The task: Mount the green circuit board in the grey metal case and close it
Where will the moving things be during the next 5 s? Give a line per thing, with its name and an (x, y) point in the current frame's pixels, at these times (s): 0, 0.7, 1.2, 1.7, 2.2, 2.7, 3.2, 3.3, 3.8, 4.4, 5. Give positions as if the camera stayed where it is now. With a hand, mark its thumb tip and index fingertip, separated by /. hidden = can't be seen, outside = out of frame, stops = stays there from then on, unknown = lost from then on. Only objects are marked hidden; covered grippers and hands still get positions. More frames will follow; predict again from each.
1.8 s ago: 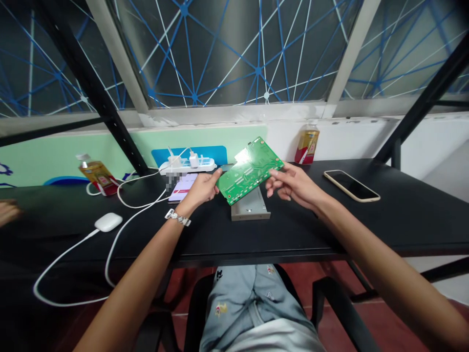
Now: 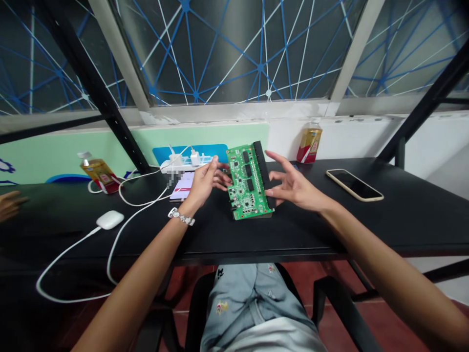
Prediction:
green circuit board: (249, 181) (268, 194) (261, 170) (263, 186) (201, 197) (205, 196) (211, 194) (213, 192) (214, 180) (281, 169) (268, 177)
left hand: (219, 159)/(226, 173) (235, 186)/(242, 178) (233, 174)/(229, 169) (255, 210)/(257, 199) (240, 179)/(238, 184) (204, 184)/(191, 181) (203, 185)/(194, 187) (204, 185)/(194, 187) (206, 165)/(194, 154) (266, 150)/(265, 150) (238, 150)/(243, 158)
right hand: (271, 196)/(267, 154) (276, 180)/(261, 173) (288, 158)/(269, 181) (275, 172)/(270, 168) (261, 182)/(260, 178) (258, 190)/(259, 192) (259, 192)/(260, 195) (259, 191)/(261, 194) (260, 186)/(262, 192) (275, 168)/(260, 176) (273, 177)/(256, 192)

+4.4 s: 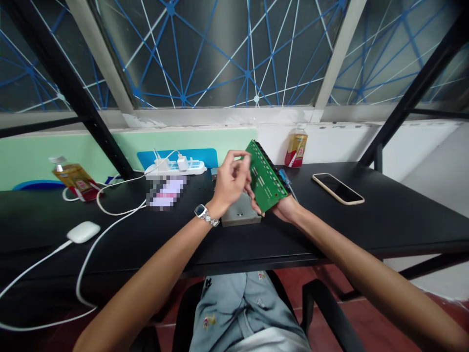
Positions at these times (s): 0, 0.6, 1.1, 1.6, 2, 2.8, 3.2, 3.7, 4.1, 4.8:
green circuit board: (265, 177) (254, 186) (252, 189) (264, 178) (256, 196) (251, 198) (251, 198) (247, 198) (238, 205) (238, 202)
left hand: (250, 159)/(249, 157) (224, 157)/(230, 164) (228, 163)/(241, 157) (231, 161)/(233, 156) (229, 176)/(234, 179) (231, 180)/(232, 180) (231, 181)/(232, 179) (230, 179)/(232, 181) (228, 174)/(233, 181) (210, 187)/(209, 186)
right hand: (259, 177)/(246, 184) (258, 185)/(242, 200) (252, 191)/(242, 187) (263, 177)/(258, 181) (258, 192)/(265, 194) (253, 192)/(262, 190) (251, 191)/(258, 192) (249, 191)/(256, 193) (234, 196)/(238, 197) (279, 185)/(294, 189)

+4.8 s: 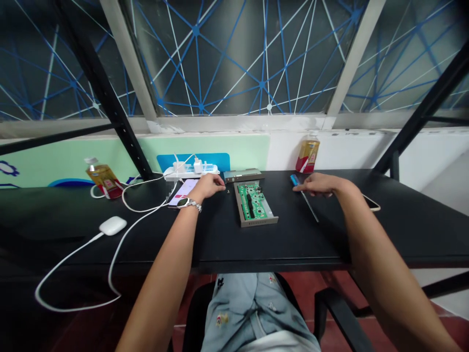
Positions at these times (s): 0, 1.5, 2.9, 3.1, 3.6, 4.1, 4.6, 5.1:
grey metal case: (256, 204) (256, 204) (256, 204) (256, 204) (256, 204) (256, 204) (257, 209) (258, 219)
blue-handled screwdriver: (302, 192) (300, 158) (298, 164) (297, 165) (307, 167) (322, 158) (295, 154) (271, 156)
left hand: (225, 188)/(224, 187) (240, 177)/(240, 177) (238, 169)/(239, 170) (238, 169)/(239, 170) (240, 168)/(242, 167) (251, 173)/(252, 175) (249, 186)/(248, 184) (252, 190)/(251, 191)
right hand: (292, 188)/(307, 193) (283, 160)/(281, 165) (281, 161)/(278, 166) (279, 163)/(276, 166) (274, 166)/(266, 167) (283, 159)/(273, 170) (272, 165)/(270, 179) (260, 170)/(262, 182)

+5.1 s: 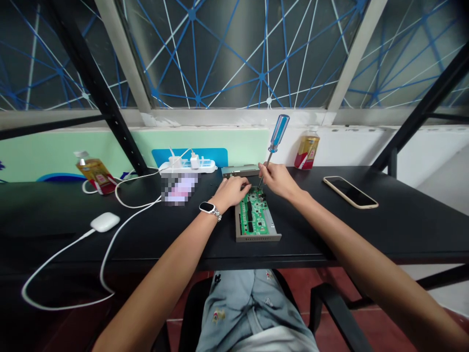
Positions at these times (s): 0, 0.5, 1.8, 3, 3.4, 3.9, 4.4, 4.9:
blue-handled screwdriver: (273, 150) (264, 148) stops
left hand: (251, 186)/(250, 187) (257, 186)/(258, 182) (262, 181)/(263, 182) stops
right hand: (259, 166)/(261, 178) (254, 166)/(260, 178) (258, 170)/(260, 171) (258, 170)/(261, 169) (258, 169)/(259, 169) (259, 154)/(258, 153) (255, 147)/(266, 148) (257, 147)/(266, 151)

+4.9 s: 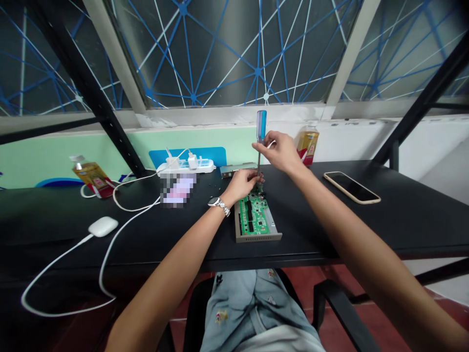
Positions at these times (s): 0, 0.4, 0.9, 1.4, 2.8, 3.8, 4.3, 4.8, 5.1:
blue-handled screwdriver: (260, 147) (258, 148) (259, 149) (265, 151) (269, 147) (243, 150) (241, 149) stops
left hand: (260, 178)/(264, 180) (260, 179)/(263, 182) (218, 177)/(219, 178) (220, 188)/(225, 183) (234, 182)/(232, 186) (237, 186)/(238, 187) (240, 182)/(238, 185) (244, 182)/(241, 183) (244, 181)/(241, 183)
right hand: (254, 145)/(264, 148) (253, 152)/(259, 151) (242, 155)/(242, 164) (247, 154)/(244, 164) (255, 148)/(252, 159) (235, 160)/(238, 170) (233, 163)/(236, 171) stops

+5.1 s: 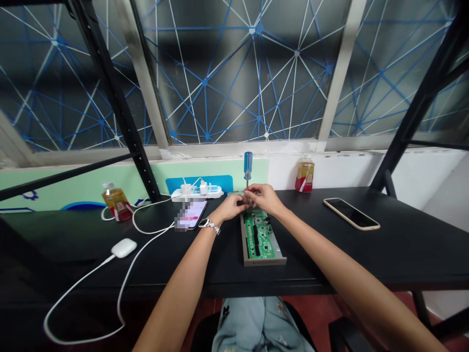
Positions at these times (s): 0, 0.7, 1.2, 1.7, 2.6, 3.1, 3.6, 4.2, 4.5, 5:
grey metal case: (262, 240) (262, 240) (262, 240) (262, 240) (262, 240) (262, 240) (263, 240) (262, 219) (266, 232) (266, 232)
blue-handled screwdriver: (247, 179) (246, 178) (246, 179) (245, 179) (244, 179) (244, 179) (279, 173) (284, 174) (279, 177) (245, 195)
left hand: (252, 207)/(249, 208) (254, 205)/(249, 206) (253, 204)/(248, 206) (252, 202)/(248, 203) (250, 201)/(252, 204) (249, 202)/(251, 204) (254, 211)/(249, 210) (257, 227)/(246, 225) (250, 199)/(245, 209) (226, 190)/(225, 196)
right hand: (244, 193)/(245, 195) (245, 192)/(245, 192) (245, 192)/(245, 189) (245, 191)/(246, 191) (240, 177)/(243, 177) (236, 177)/(245, 182) (275, 161)/(272, 170) (280, 162)/(277, 171) (275, 164)/(273, 173) (243, 186)/(243, 193)

